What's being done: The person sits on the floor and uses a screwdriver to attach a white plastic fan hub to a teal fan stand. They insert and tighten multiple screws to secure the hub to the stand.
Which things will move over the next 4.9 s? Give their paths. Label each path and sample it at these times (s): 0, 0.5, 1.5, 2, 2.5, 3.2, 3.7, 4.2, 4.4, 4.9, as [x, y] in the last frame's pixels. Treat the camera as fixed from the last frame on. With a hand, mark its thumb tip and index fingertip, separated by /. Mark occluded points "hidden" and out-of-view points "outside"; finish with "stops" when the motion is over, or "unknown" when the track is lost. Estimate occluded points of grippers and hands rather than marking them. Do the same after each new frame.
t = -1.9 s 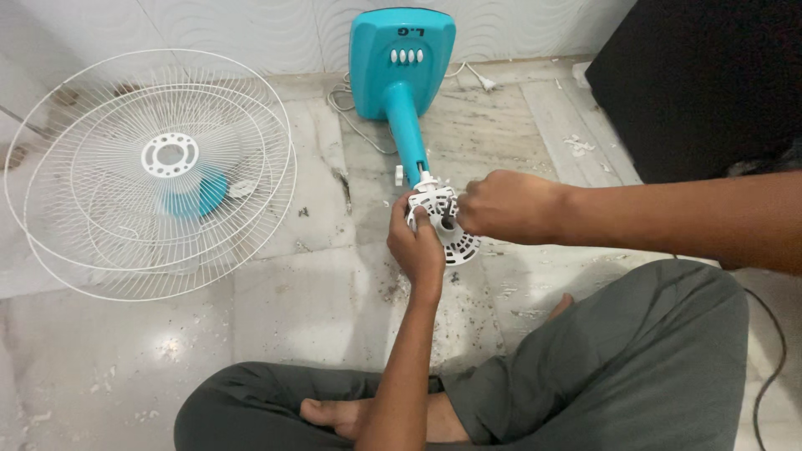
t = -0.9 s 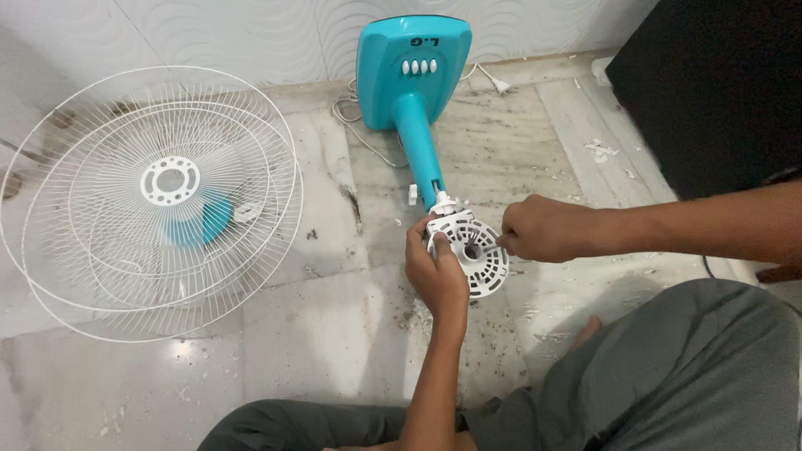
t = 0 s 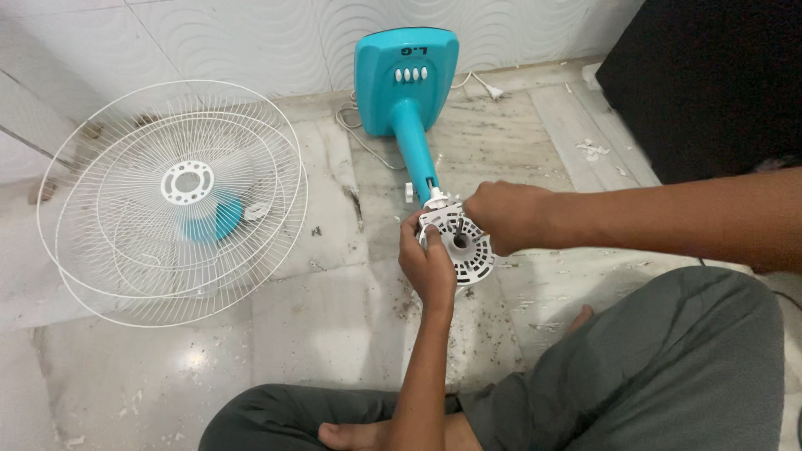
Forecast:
yellow-handled screwdriver: hidden hidden [482, 238] [493, 235] [491, 233] [488, 231] [490, 233] [498, 237] [486, 238] [487, 234]
right hand: [499, 240]/[491, 231] [510, 229]/[514, 224] [490, 239]/[502, 242] [511, 246]/[496, 228] [512, 225]/[504, 219] [493, 233]/[512, 234] [493, 237]/[503, 245] [525, 246]/[494, 226] [526, 243]/[493, 231] [514, 237]/[496, 229]

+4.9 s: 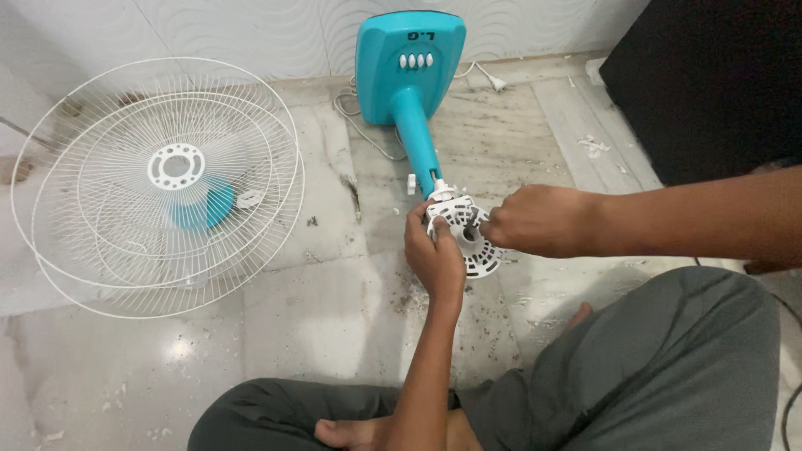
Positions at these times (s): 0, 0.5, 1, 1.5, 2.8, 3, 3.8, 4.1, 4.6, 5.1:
left hand: [438, 220]/[431, 202] [441, 219]/[433, 201] [441, 217]/[431, 201] [424, 213]/[425, 197] [471, 208]/[472, 208] [478, 211]/[475, 215] [476, 211]/[478, 219] [478, 209]/[479, 216] [466, 214]/[455, 196] [312, 231]/[293, 229]
right hand: [520, 233]/[502, 224] [503, 226]/[506, 229] [500, 222]/[513, 230] [496, 226]/[505, 233] [456, 290]/[460, 211] [445, 283]/[462, 213] [451, 280]/[469, 210] [449, 280]/[468, 211] [449, 291]/[466, 213] [494, 248]/[471, 213]

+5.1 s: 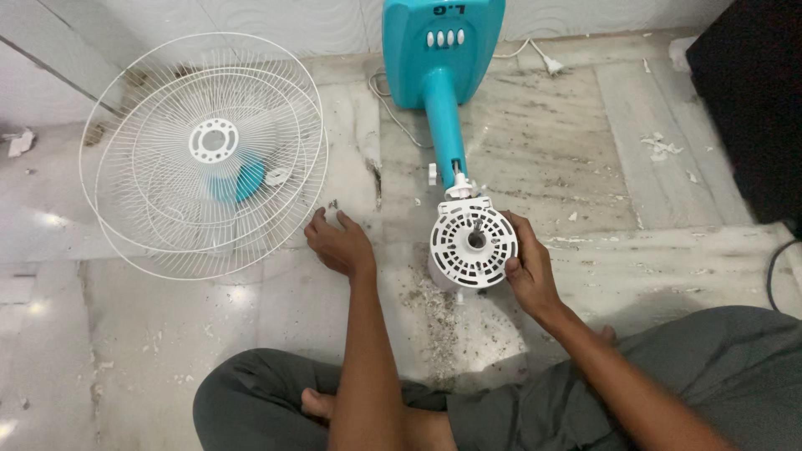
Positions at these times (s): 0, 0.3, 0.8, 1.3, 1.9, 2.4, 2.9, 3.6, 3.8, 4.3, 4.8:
yellow-handled screwdriver: hidden hidden hidden [567, 248] [562, 262] [535, 273] [525, 282] [528, 277] [521, 276] [504, 275] [501, 279]
white slotted plastic fan hub: [474, 246] [472, 242] [473, 241] [477, 243] [482, 245] [487, 246] stops
left hand: [339, 214]/[322, 211] [336, 211]/[329, 200] [337, 209]/[334, 212] [478, 234]/[483, 221] [508, 258]/[494, 223] [497, 227]/[498, 219] stops
right hand: [512, 260]/[500, 214] [509, 255]/[500, 216] [522, 243]/[500, 215] [533, 238]/[534, 223] [518, 252]/[517, 244] [508, 260]/[507, 248] [508, 260]/[511, 253] [501, 271]/[500, 254] [502, 275]/[497, 258] [501, 272]/[495, 255] [509, 276]/[493, 261]

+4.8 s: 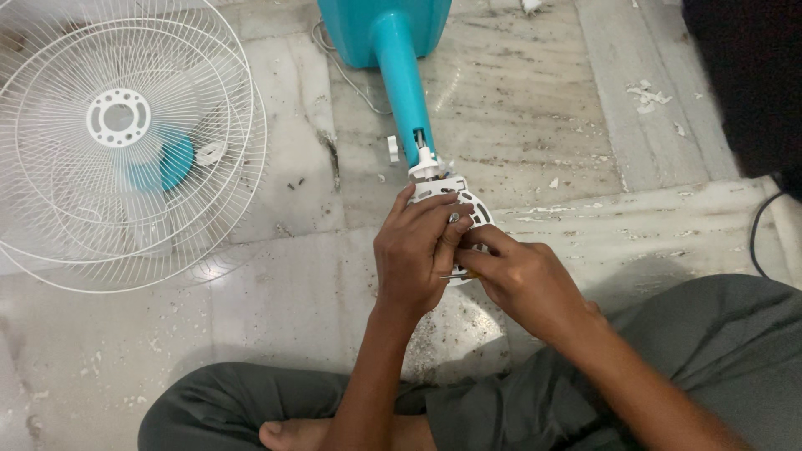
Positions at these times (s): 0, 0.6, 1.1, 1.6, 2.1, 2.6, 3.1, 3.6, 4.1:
yellow-handled screwdriver: [471, 274] [476, 273] [491, 275] [494, 266] [476, 268] [470, 265] [481, 266] [520, 282] [489, 253]
left hand: [467, 216]/[466, 211] [466, 215]/[463, 216] [465, 216]/[464, 217] [466, 215]/[465, 216] [464, 216]/[465, 217] [466, 217]/[465, 218] [464, 218]/[459, 213] [465, 217]/[455, 213] [469, 216]/[450, 226]
right hand: [479, 269]/[461, 253] [468, 267]/[462, 250] [467, 275]/[464, 252] [468, 266]/[462, 246] [468, 268]/[461, 246] [478, 267]/[458, 257] [474, 267]/[456, 254] [520, 299]/[518, 274] [527, 258]/[502, 242]

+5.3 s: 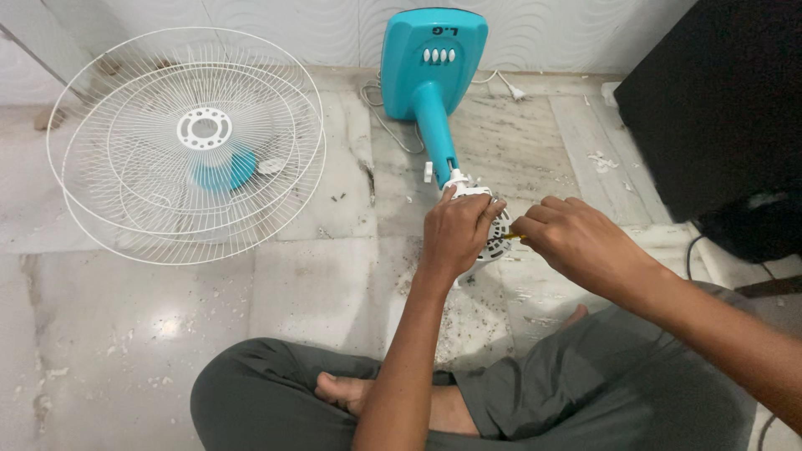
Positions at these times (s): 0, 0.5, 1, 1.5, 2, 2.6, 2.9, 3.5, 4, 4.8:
left hand: [503, 201]/[484, 220] [503, 201]/[483, 220] [498, 202]/[483, 218] [502, 203]/[483, 220] [498, 200]/[484, 215] [433, 181]/[437, 168] [456, 202]/[451, 189] stops
right hand: [530, 241]/[517, 229] [538, 236]/[518, 227] [534, 228]/[524, 216] [513, 234]/[535, 230] [524, 243]/[522, 223] [530, 231]/[528, 223] [533, 224]/[541, 217] [511, 243]/[532, 241] [504, 235]/[534, 256] [531, 234]/[540, 223]

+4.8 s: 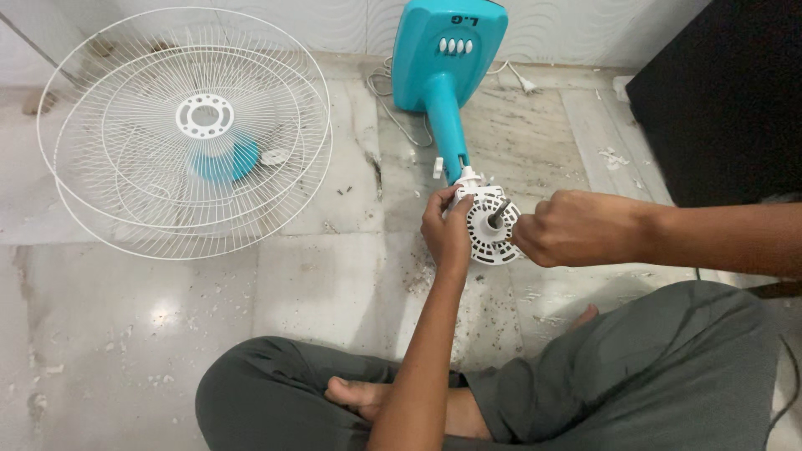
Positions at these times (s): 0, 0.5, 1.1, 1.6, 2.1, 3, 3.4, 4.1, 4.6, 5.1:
right hand: [539, 236]/[550, 225] [516, 242]/[554, 247] [525, 245]/[535, 253] [538, 244]/[525, 241] [543, 236]/[540, 230] [514, 243]/[540, 239] [519, 252]/[523, 230] [539, 236]/[549, 222] [544, 243]/[540, 233] [512, 235]/[534, 256]

